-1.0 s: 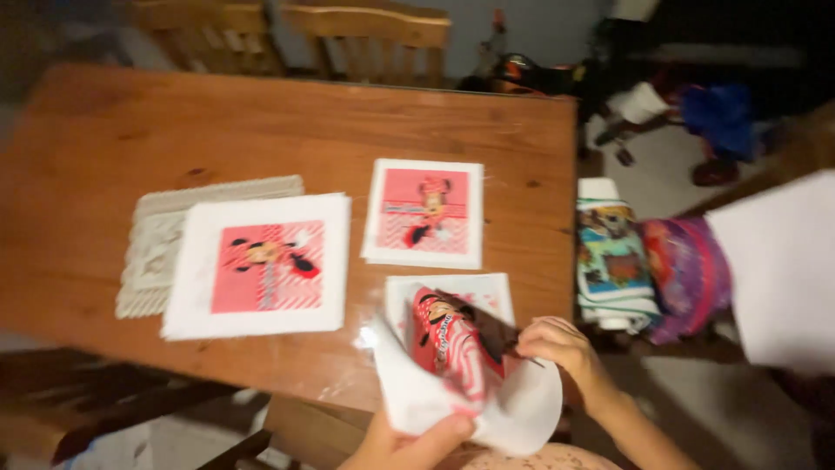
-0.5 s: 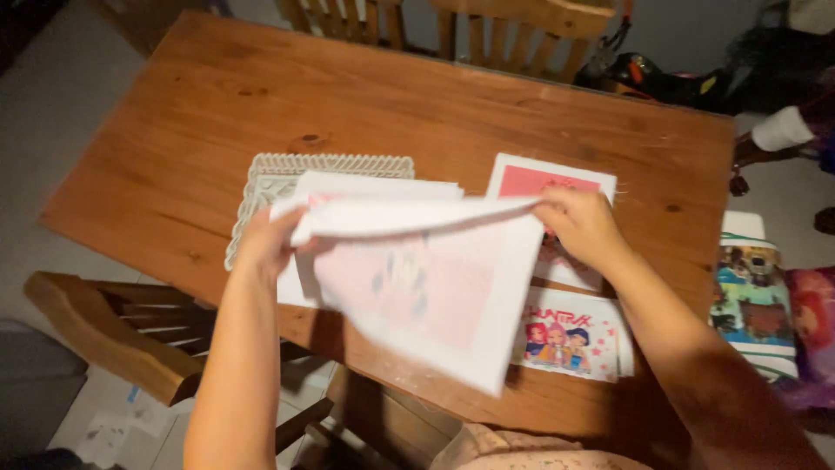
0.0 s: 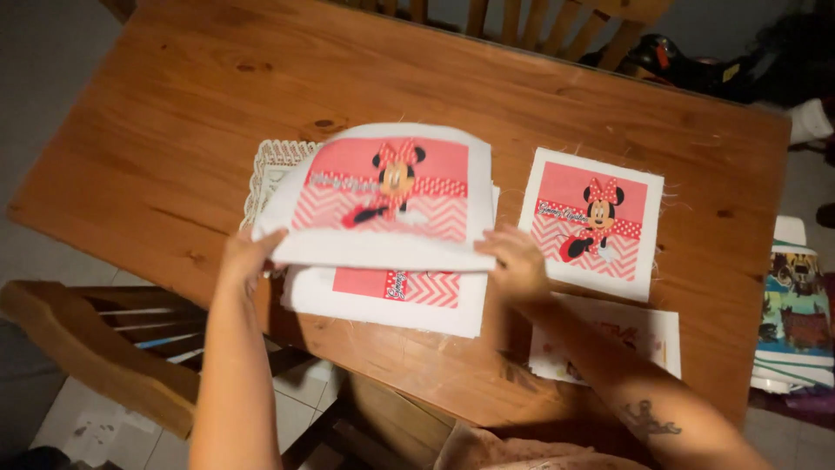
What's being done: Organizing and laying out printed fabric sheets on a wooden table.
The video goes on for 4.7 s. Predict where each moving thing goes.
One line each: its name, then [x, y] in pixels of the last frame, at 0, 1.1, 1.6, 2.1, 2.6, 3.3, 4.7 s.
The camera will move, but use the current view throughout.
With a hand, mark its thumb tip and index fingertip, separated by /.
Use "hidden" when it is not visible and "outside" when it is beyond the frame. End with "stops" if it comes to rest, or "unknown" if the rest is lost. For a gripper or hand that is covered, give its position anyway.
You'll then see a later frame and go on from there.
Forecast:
large Minnie Mouse fabric sheet: [381, 193] [410, 243] stops
stack of small Minnie Mouse fabric squares: [591, 223] [591, 223] [591, 213] [585, 233] [439, 157] [376, 246] [575, 241]
stack of Huntrix print fabric pieces: [607, 339] [607, 339] [607, 339] [607, 339] [607, 339] [607, 339] [584, 377]
left hand: [289, 228]/[273, 227] [445, 258]/[440, 247] [555, 236]/[540, 237] [542, 248]/[522, 242] [382, 170]/[364, 155] [321, 270]/[312, 268] [597, 360]/[598, 334]
right hand: [485, 255]/[478, 250] [610, 257]/[617, 256] [615, 248]/[626, 245] [617, 255]/[616, 260] [485, 171]/[494, 138] [422, 274]/[435, 258] [637, 391]/[637, 371]

